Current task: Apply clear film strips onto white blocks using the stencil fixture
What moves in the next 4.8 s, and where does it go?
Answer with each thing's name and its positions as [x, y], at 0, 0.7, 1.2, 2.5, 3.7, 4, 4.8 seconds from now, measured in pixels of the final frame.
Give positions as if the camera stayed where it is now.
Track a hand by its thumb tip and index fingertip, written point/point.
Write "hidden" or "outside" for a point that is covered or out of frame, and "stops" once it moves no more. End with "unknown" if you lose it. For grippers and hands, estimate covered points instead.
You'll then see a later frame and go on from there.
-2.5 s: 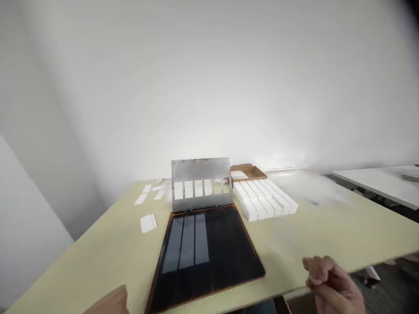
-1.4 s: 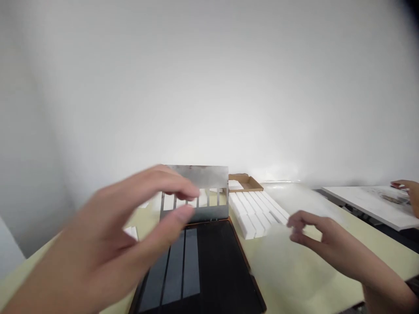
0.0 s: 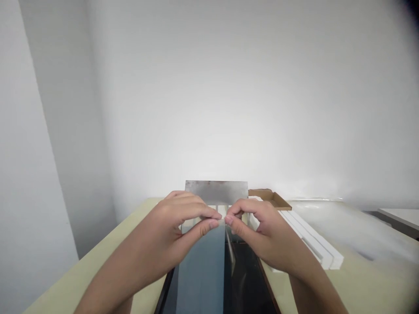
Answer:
clear plastic backing sheet: [226, 269] [227, 269] [228, 266] [241, 272] [245, 274] [246, 274] [257, 262]
translucent film strip: [191, 275] [194, 264] [202, 258] [215, 270] [220, 271] [210, 270] [214, 272]
translucent film strip: [213, 272] [213, 268] [218, 264] [232, 271] [237, 273] [233, 273] [241, 274]
left hand: [212, 223]/[220, 225] [213, 225]/[221, 235] [214, 223]/[224, 231] [213, 228]/[233, 234] [211, 227]/[235, 237] [206, 226]/[222, 238] [188, 245]/[200, 260]
right hand: [228, 217]/[229, 228] [226, 224]/[228, 236] [225, 228]/[227, 236] [234, 225]/[233, 236] [236, 225]/[235, 236] [238, 221]/[235, 232] [250, 205]/[248, 216]

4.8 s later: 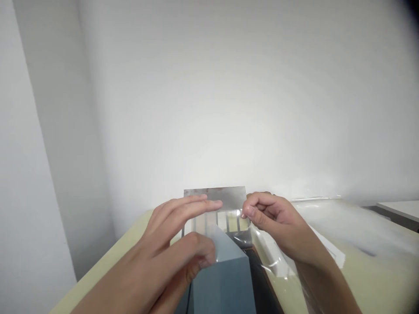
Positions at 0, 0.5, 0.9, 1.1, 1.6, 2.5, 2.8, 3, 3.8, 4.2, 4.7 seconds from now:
clear plastic backing sheet: [255, 266] [282, 226] [315, 220] [312, 220] [305, 219] [303, 222] [304, 221] [303, 222] [303, 222] [304, 221] [308, 217]
translucent film strip: [213, 279] [195, 275] [183, 273] [207, 257] [233, 230] [231, 245] [232, 244] [228, 251] [235, 248] [240, 245] [266, 300]
translucent film strip: [239, 279] [247, 196] [287, 185] [284, 189] [270, 192] [266, 198] [267, 197] [266, 198] [265, 199] [267, 199] [269, 199]
right hand: [244, 210]/[245, 221] [290, 179]/[290, 186] [333, 180]/[334, 186] [325, 179]/[326, 185] [315, 179]/[314, 186] [309, 181]/[309, 186] [310, 182]/[309, 187] [310, 181]/[310, 186] [309, 181]/[309, 187] [314, 181]/[313, 188] [318, 179]/[316, 186]

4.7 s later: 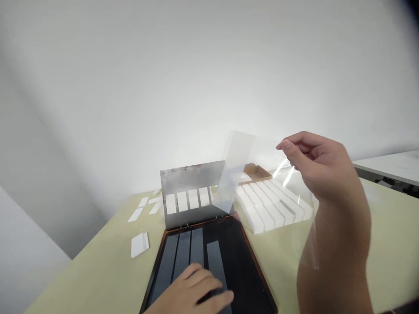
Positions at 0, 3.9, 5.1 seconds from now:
clear plastic backing sheet: [270, 185] [205, 199] [183, 236]
translucent film strip: [217, 269] [192, 223] hidden
translucent film strip: [233, 172] [188, 195] [165, 241]
right hand: [281, 144]/[280, 153] [217, 169]/[222, 179] [186, 196]/[188, 204]

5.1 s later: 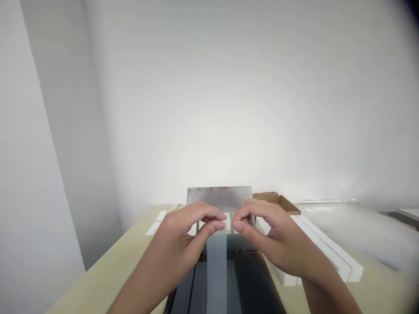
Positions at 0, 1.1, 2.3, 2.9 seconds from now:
clear plastic backing sheet: [236, 270] [243, 274] [248, 277] [251, 279]
translucent film strip: [217, 272] [227, 277] [232, 281] [232, 283]
left hand: [220, 221]/[226, 225] [216, 231]/[229, 243] [212, 233]/[227, 248] [212, 233]/[229, 246]

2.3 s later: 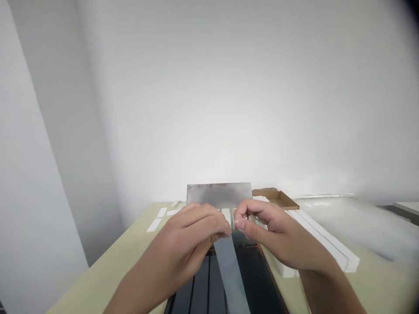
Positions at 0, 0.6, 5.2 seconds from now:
clear plastic backing sheet: [247, 270] [250, 272] [366, 225]
right hand: [237, 219]/[241, 232] [237, 218]/[242, 232] [384, 259]/[388, 251]

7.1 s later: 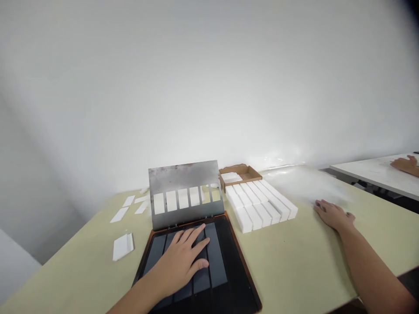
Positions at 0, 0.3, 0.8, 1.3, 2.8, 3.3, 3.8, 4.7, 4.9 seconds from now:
hinged metal stencil lid: [186, 194] [186, 194] [186, 194] [186, 194] [192, 232] [192, 258] [192, 281] stops
small white block: [123, 247] [123, 247] [123, 247] [123, 247] [121, 253] [123, 252] [135, 259] [147, 270] [147, 270]
left hand: [207, 261]/[211, 242] [206, 259]/[210, 239] [179, 242]/[186, 225] [123, 257]/[127, 231] [125, 252]/[128, 239] [126, 249]/[128, 237] [130, 271]/[139, 246] [134, 295]/[154, 256] [135, 292]/[152, 256]
right hand: [315, 209]/[318, 203] [315, 209]/[318, 203] [314, 207]/[318, 202] [282, 178]/[279, 169] [210, 229]/[215, 214] unknown

